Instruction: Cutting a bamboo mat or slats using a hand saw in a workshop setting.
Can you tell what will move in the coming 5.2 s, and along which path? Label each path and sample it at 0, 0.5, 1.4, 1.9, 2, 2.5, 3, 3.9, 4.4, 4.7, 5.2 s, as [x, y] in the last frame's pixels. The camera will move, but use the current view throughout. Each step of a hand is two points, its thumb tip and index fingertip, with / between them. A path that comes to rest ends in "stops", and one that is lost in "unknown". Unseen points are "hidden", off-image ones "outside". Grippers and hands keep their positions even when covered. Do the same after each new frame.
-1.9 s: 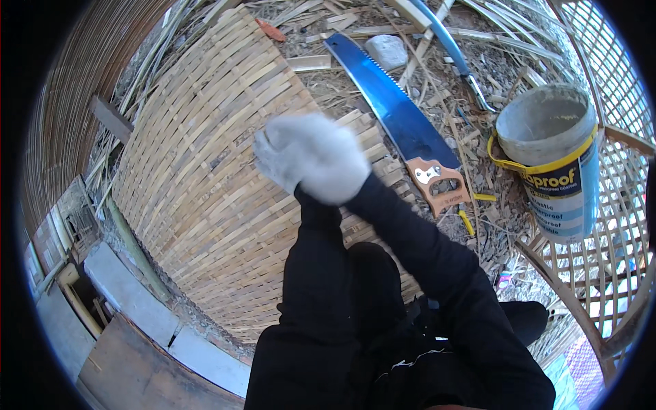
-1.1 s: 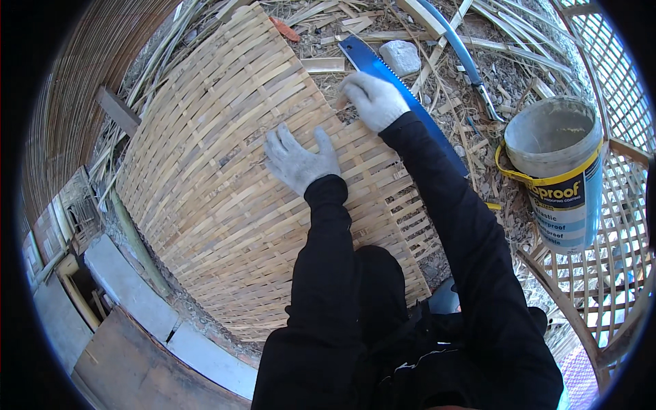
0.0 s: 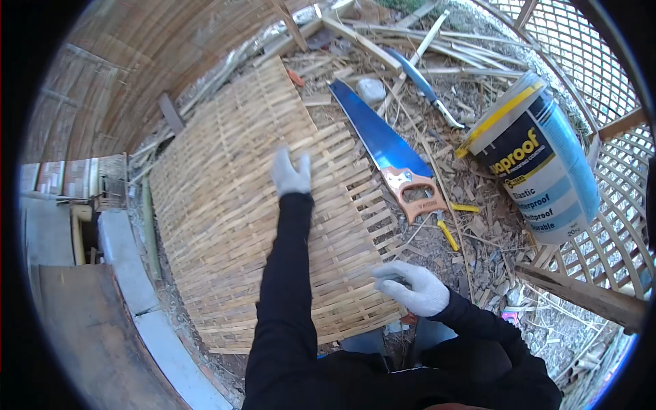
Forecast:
hand saw with blue blade and wooden handle: [387, 152] [387, 152] [387, 152] [387, 152] [387, 152] [394, 149] [400, 134] [354, 98] [363, 161] [357, 164] [356, 167]
woven bamboo mat: [261, 215] [263, 214] [267, 216] [268, 217] [268, 217] [270, 222] [270, 226] [267, 232] [267, 220] [268, 217] [267, 211]
left hand: [306, 156]/[287, 148] [367, 267]/[350, 242] [380, 317]/[380, 291] [382, 309]/[383, 281] [383, 309]/[384, 281] [383, 310]/[383, 280] [384, 309]/[384, 280] [342, 215]/[331, 198] [346, 164]/[329, 147] [339, 148]/[323, 133] [326, 127]/[322, 125]
right hand: [383, 283]/[376, 270] [393, 291]/[389, 279] [397, 292]/[397, 284] [403, 277]/[401, 271] [410, 269]/[408, 262] [420, 211]/[415, 198] [432, 185]/[429, 169] [392, 153]/[393, 129] [380, 215]/[387, 201] [375, 216]/[386, 200] [379, 214]/[388, 191]

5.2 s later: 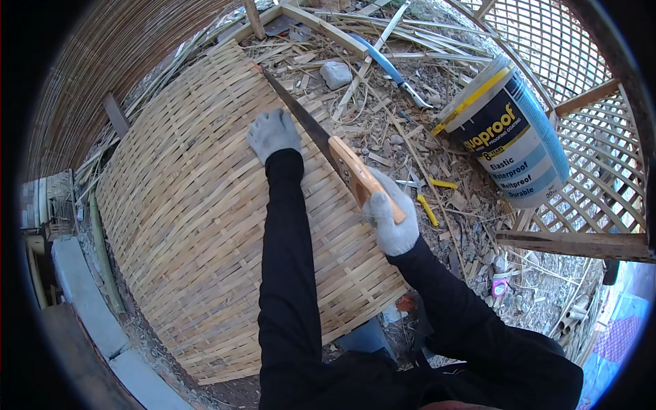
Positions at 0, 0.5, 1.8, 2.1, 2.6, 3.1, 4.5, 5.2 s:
hand saw with blue blade and wooden handle: [330, 150] [327, 146] [322, 141] [313, 125] [328, 143] [338, 150] [311, 118] [301, 102]
woven bamboo mat: [228, 215] [228, 210] [215, 206] [222, 206] [227, 209] stops
left hand: [286, 114]/[280, 112] [280, 113]/[271, 116] [272, 114]/[261, 121] [276, 113]/[268, 117] [278, 113]/[268, 117] [279, 113]/[274, 116] stops
right hand: [371, 193]/[373, 169] [362, 204]/[364, 177] [350, 197]/[352, 169] [344, 176]/[347, 157] [361, 202]/[359, 178] [367, 203]/[367, 181] [335, 164]/[338, 148] [327, 141]/[329, 128]

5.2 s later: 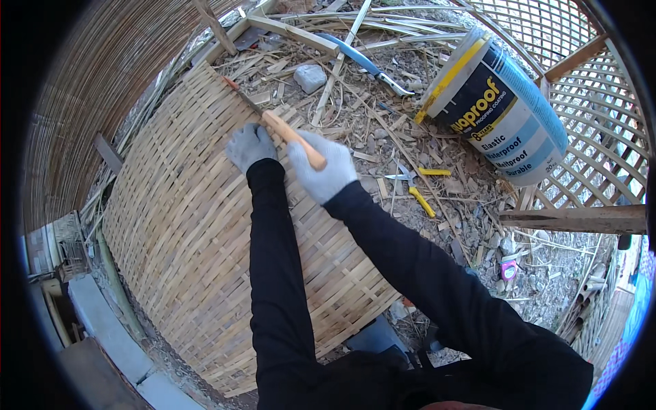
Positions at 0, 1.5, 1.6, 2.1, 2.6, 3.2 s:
hand saw with blue blade and wooden handle: [266, 117] [374, 132] [366, 141] [315, 169] [323, 180] [319, 174]
right hand: [297, 152]/[299, 138] [407, 185]/[409, 158] [405, 197]/[405, 167] [365, 226]/[363, 194] [368, 231]/[365, 200] [363, 220]/[360, 193]

